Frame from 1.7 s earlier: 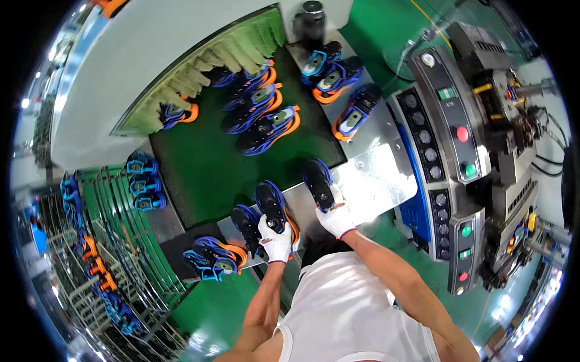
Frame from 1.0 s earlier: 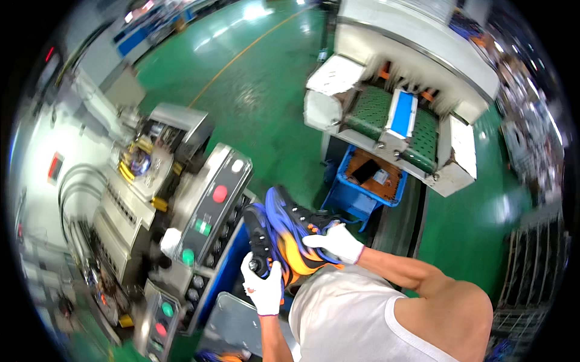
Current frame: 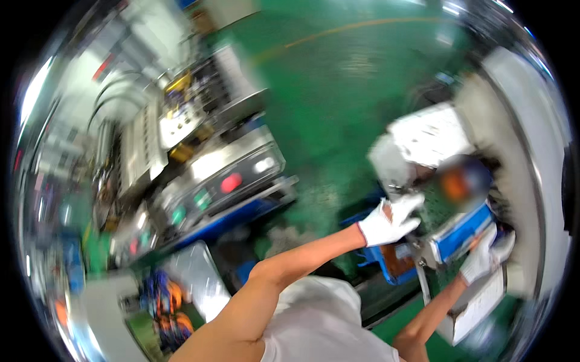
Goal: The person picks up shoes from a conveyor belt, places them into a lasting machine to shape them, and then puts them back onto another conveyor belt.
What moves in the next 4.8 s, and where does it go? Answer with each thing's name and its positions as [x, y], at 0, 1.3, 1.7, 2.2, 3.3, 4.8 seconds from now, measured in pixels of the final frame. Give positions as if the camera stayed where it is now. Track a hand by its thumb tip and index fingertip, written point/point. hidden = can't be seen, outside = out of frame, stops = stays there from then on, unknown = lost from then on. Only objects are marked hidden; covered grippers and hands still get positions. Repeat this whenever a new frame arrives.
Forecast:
black, blue and orange sneaker: hidden [183, 306] [167, 277] [163, 195] [154, 185] [114, 174]
black, blue and orange sneaker: [113, 169] [113, 169] [113, 169] [113, 169] [109, 184] [230, 320]
left hand: [409, 220]/[411, 197] [182, 304]/[178, 302] [132, 272]/[118, 269] [120, 216]/[112, 209] [110, 185]/[102, 186] [233, 316]/[233, 324]
right hand: [491, 223]/[504, 222] [196, 303]/[189, 293] [174, 277]/[175, 264] [171, 205]/[168, 192] [162, 198]/[165, 182] [195, 209]/[173, 201]

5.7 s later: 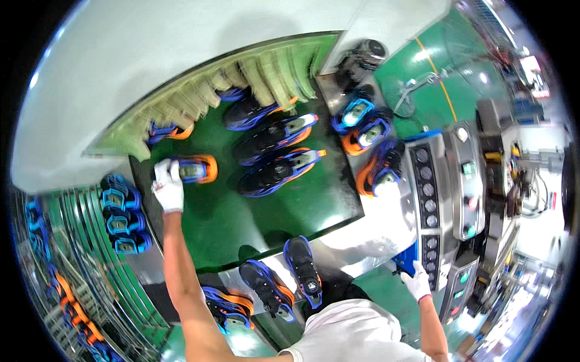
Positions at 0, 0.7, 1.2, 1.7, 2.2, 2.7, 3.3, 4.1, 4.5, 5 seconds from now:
black, blue and orange sneaker: [304, 270] [304, 270] [304, 270] [304, 270] [304, 270] [304, 270] [304, 270] [371, 244] [427, 328] outside
black, blue and orange sneaker: [188, 169] [470, 277] [467, 332] [455, 337] [500, 298] [494, 258] [508, 275] stops
black, blue and orange sneaker: [506, 276] [506, 276] [506, 276] [490, 258] [501, 282] [376, 259] [367, 255] [401, 271] [415, 354] outside
left hand: [177, 163]/[172, 162] [456, 289]/[457, 285] [495, 291]/[501, 279] [487, 258]/[489, 248] [488, 280]/[491, 270] [360, 262]/[346, 247] [365, 266]/[347, 255] [365, 264]/[363, 243] [415, 336]/[430, 326] outside
right hand: [404, 277]/[417, 263] [431, 291]/[452, 274] [454, 335]/[457, 329] [439, 345]/[439, 341] [493, 299]/[493, 295] [491, 251]/[490, 253] [443, 265]/[466, 254] [385, 277]/[383, 274] [404, 350]/[400, 347] outside

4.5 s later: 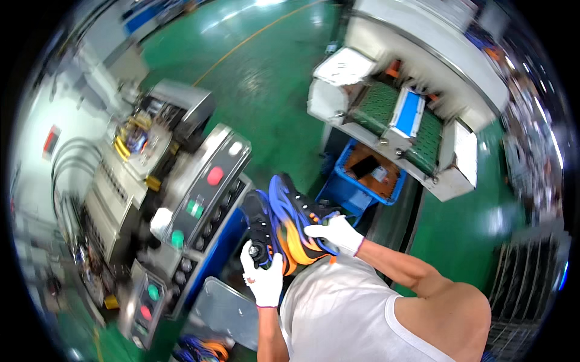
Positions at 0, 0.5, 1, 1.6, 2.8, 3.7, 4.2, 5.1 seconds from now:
black, blue and orange sneaker: [83, 250] [83, 250] [83, 250] [83, 250] [83, 250] [98, 238] [85, 261] [262, 338]
black, blue and orange sneaker: [262, 231] [386, 99] [388, 92] hidden hidden hidden hidden hidden
black, blue and orange sneaker: [301, 222] [440, 140] [422, 97] hidden hidden hidden hidden hidden
black, blue and orange sneaker: hidden hidden hidden outside [168, 270] [143, 225] [130, 229] [105, 238]
left hand: [277, 254]/[255, 241] [388, 112]/[377, 88] [366, 145]/[356, 130] outside [128, 310]/[110, 309] [109, 245]/[97, 242] [90, 266]/[79, 266] [268, 329]/[269, 343]
right hand: [307, 232]/[309, 228] [430, 148]/[447, 149] [421, 104]/[430, 98] [278, 202]/[285, 197] [186, 265]/[183, 261] [165, 233]/[154, 219] [148, 228]/[144, 221] [108, 247]/[110, 243]

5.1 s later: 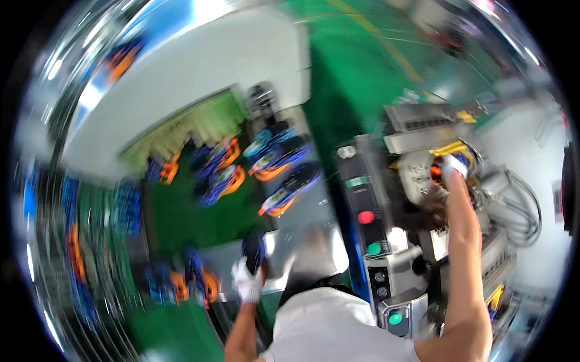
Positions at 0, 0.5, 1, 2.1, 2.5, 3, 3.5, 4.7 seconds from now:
black, blue and orange sneaker: [254, 253] [234, 253] [231, 264] stops
black, blue and orange sneaker: [477, 319] [477, 319] [477, 319] [477, 319] [477, 319] [460, 296] [451, 329] [271, 256]
black, blue and orange sneaker: [450, 167] [465, 163] stops
black, blue and orange sneaker: [163, 168] [163, 168] [163, 168] [304, 246] [373, 351] outside outside [474, 320]
left hand: [259, 268]/[245, 257] [244, 267]/[231, 259] [166, 187]/[153, 183] [308, 281]/[311, 279] [434, 355]/[454, 348] [459, 301]/[466, 283] [440, 322]/[445, 313] [272, 266]/[254, 255]
right hand: [440, 156]/[441, 160] [374, 238]/[399, 217] [357, 288]/[377, 267] [293, 286]/[307, 280] outside/[373, 359] outside outside/[430, 361] [438, 311]/[459, 313]

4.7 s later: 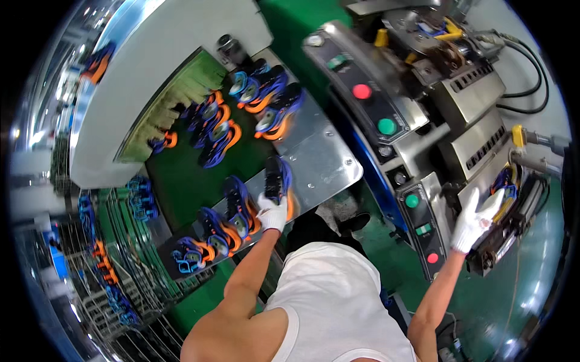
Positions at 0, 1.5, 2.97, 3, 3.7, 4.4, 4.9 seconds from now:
black, blue and orange sneaker: [240, 206] [381, 331] hidden hidden hidden hidden hidden
black, blue and orange sneaker: [278, 186] outside hidden hidden hidden hidden hidden
black, blue and orange sneaker: [220, 144] [220, 144] [220, 144] [224, 151] [291, 162] [428, 191] [448, 168]
left hand: [285, 198]/[264, 194] [364, 325]/[387, 316] [215, 136]/[206, 139] [219, 136]/[208, 139] [264, 169]/[265, 164] [377, 74]/[375, 50] [416, 50]/[418, 33]
right hand: [473, 188]/[498, 187] [349, 354]/[354, 350] [371, 264]/[383, 263] [369, 260]/[382, 259] [259, 189]/[263, 172] [431, 232]/[431, 205] [445, 208]/[451, 175]

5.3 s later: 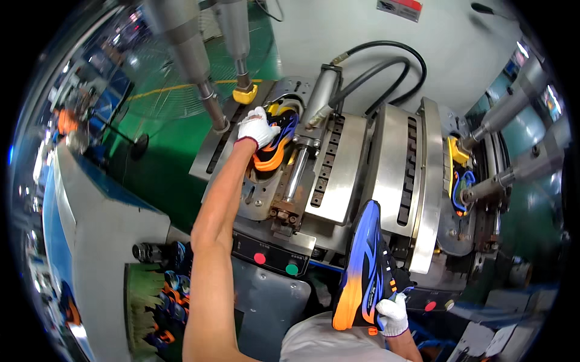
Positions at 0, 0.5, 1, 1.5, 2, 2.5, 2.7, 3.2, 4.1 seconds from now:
black, blue and orange sneaker: [275, 140] [205, 282] [260, 351] [244, 351] [252, 353] stops
black, blue and orange sneaker: [367, 269] [262, 168] [280, 141] [265, 141] [265, 141] [265, 141] [265, 141] [265, 141] hidden
black, blue and orange sneaker: [461, 190] [461, 190] [461, 190] [461, 190] [461, 190] [461, 190] [461, 190] [461, 190] [417, 182]
black, blue and orange sneaker: [160, 342] [160, 342] [160, 342] [160, 342] [160, 342] [172, 343] [197, 354] [291, 352] [443, 326]
left hand: [277, 129]/[260, 115] [211, 291]/[188, 280] [269, 357]/[253, 360] [262, 351]/[250, 357] [176, 347]/[168, 352] [171, 346]/[168, 343] [187, 353]/[187, 353] [320, 361]/[322, 358] [421, 184]/[414, 177]
right hand: [375, 308]/[374, 278] [264, 162]/[266, 153] [269, 141]/[276, 139] [260, 238]/[252, 204] [329, 280]/[321, 254] [326, 330]/[334, 309] [268, 355]/[275, 335] [308, 358]/[312, 339] [425, 348]/[431, 339]

